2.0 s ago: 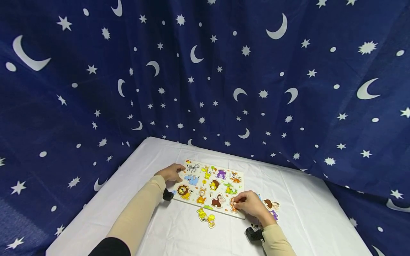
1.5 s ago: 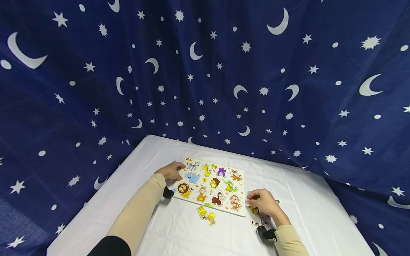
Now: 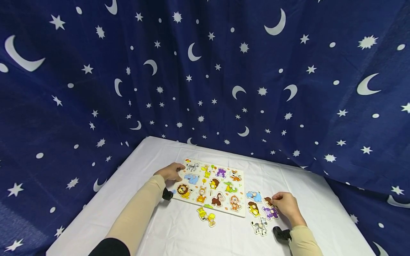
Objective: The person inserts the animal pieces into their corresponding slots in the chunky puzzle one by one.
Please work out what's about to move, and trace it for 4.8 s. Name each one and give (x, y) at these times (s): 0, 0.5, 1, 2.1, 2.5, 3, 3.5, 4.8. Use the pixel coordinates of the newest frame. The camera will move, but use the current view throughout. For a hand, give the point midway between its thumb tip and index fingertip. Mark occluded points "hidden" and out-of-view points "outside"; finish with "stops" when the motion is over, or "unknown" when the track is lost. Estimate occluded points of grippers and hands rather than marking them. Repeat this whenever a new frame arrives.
brown gorilla puzzle piece: (270, 201) (270, 201) (269, 201) (265, 201) (259, 200) (254, 201) (246, 201) (227, 199)
right hand: (279, 204) (279, 205) (279, 204) (273, 202) (267, 201) (260, 201) (252, 200) (232, 198)

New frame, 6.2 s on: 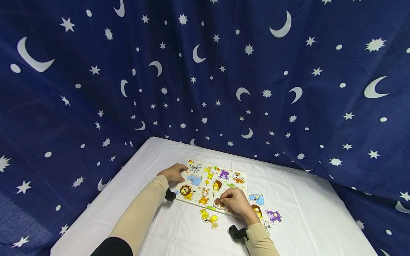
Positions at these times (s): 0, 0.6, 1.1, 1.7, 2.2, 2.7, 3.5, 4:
right hand: (226, 203) (224, 204) (224, 204) (223, 204) (230, 202) (241, 209) (253, 217) (264, 222)

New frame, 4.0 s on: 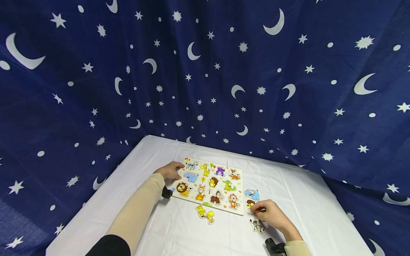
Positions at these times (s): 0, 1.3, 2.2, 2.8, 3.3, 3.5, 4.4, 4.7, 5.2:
zebra puzzle piece: (258, 225) (257, 225) (253, 222) (239, 209) (229, 200) (226, 197) (208, 177) (204, 173) (198, 169)
right hand: (259, 217) (264, 228) (260, 225) (247, 212) (235, 202) (232, 198) (213, 178) (209, 175) (206, 172)

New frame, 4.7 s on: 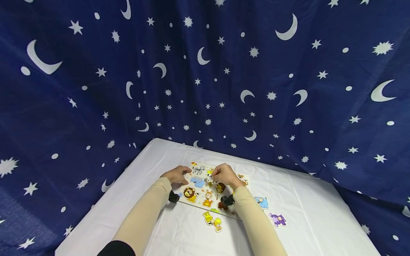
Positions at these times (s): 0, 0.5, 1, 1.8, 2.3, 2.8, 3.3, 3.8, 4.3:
zebra puzzle piece: (212, 178) (206, 174) (202, 172) (198, 170) stops
right hand: (217, 181) (213, 177) (208, 174) (203, 171) (202, 171) (201, 172) (203, 170) (203, 177) (207, 199)

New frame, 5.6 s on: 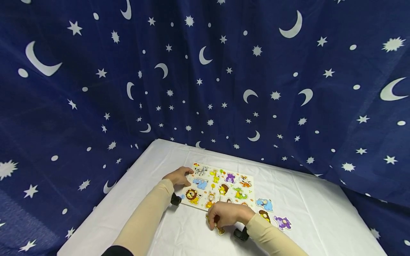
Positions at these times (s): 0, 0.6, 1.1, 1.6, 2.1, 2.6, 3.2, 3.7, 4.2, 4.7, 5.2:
yellow giraffe puzzle piece: (216, 225) (218, 228) (213, 225) (215, 206) (215, 194) (217, 186) (217, 179) (216, 176) stops
right hand: (220, 231) (219, 233) (215, 228) (216, 210) (219, 196) (221, 188) (222, 183) (221, 178) stops

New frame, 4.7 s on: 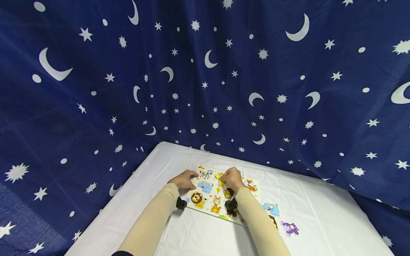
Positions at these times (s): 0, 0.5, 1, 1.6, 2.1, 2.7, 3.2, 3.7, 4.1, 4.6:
right hand: (226, 182) (226, 181) (224, 182) (226, 178) (224, 185) (238, 209) (255, 217) (271, 222) (277, 226) (277, 227)

